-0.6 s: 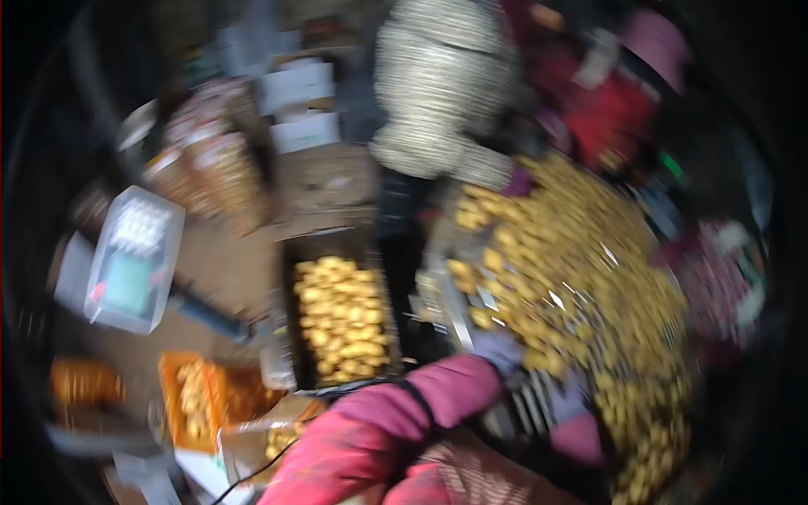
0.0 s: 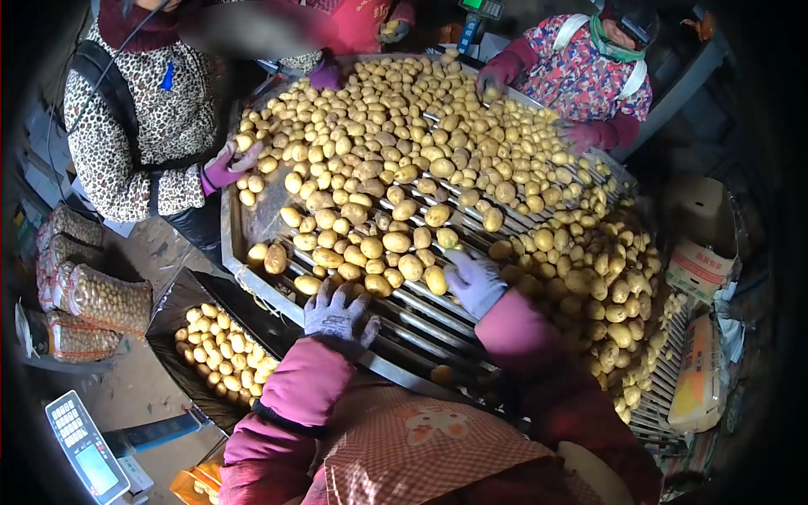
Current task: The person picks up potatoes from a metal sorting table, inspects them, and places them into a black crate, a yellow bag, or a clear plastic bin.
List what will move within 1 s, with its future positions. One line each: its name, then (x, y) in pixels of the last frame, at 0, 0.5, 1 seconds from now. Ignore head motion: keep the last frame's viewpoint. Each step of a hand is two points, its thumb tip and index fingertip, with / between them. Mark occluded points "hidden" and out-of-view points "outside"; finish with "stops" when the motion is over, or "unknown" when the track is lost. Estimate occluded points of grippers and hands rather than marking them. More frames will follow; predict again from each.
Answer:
oval yellow potato: (436, 279) (391, 303) (397, 308)
left hand: (374, 326)/(366, 294) (377, 288)/(395, 285) (370, 282)/(398, 277)
right hand: (444, 281)/(446, 259) (409, 259)/(405, 237) (392, 248)/(396, 229)

